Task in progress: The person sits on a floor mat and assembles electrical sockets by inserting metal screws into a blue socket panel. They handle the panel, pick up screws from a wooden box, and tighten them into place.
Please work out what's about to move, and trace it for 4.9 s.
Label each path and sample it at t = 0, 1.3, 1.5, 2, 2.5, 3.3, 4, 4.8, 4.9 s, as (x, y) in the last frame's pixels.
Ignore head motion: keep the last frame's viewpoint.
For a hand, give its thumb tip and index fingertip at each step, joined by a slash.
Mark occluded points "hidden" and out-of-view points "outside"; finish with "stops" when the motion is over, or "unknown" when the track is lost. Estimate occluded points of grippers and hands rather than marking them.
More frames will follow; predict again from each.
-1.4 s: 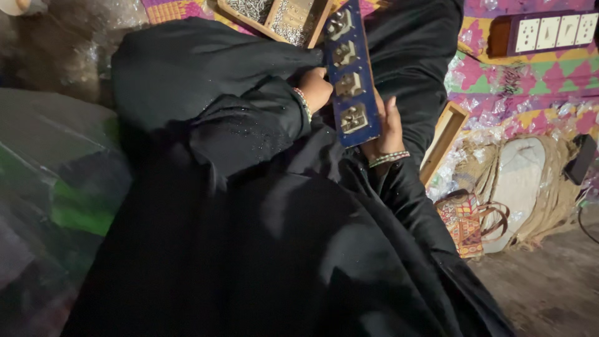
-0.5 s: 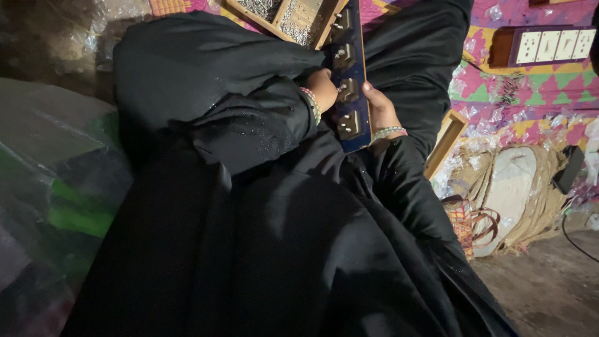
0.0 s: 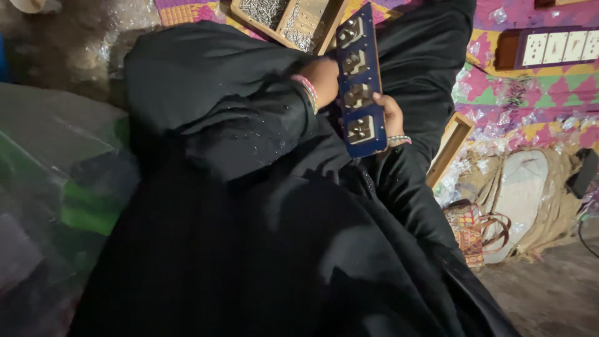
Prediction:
blue socket panel: (358, 81) (387, 76) stops
left hand: (334, 76)/(339, 74) (365, 68)/(362, 68) (368, 74)/(367, 71) (368, 76)/(364, 73) (367, 77)/(364, 73) (372, 75)/(367, 78) stops
right hand: (378, 96)/(349, 92) (418, 100)/(378, 79) (421, 102)/(380, 81) (422, 102)/(381, 83) (419, 103)/(384, 84) (423, 101)/(385, 78) stops

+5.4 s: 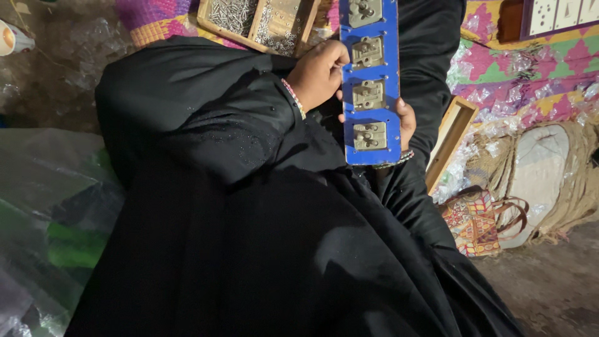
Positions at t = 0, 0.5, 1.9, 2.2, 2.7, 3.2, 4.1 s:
blue socket panel: (370, 74) (372, 76) (373, 96) (375, 96) (371, 95) (372, 92) (374, 89)
left hand: (348, 72)/(343, 63) (350, 72)/(346, 62) (350, 75)/(360, 61) (350, 73)/(356, 58) (296, 24)/(294, 27) (306, 15)/(302, 12) (351, 38)/(347, 35)
right hand: (401, 98)/(362, 75) (402, 104)/(363, 77) (414, 71)/(361, 61) (417, 70)/(358, 62) (412, 67)/(351, 57) (414, 64)/(351, 52) (416, 62)/(357, 54)

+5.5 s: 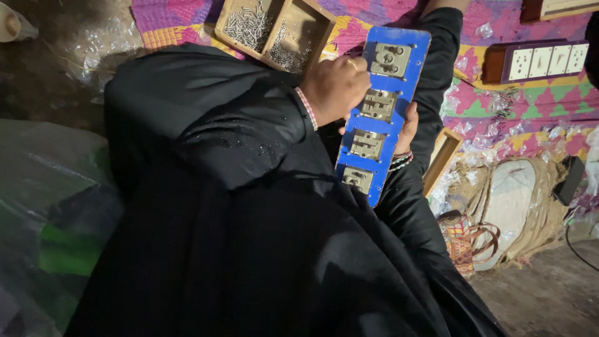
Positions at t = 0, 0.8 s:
left hand: (364, 84)/(354, 88) (363, 74)/(360, 71)

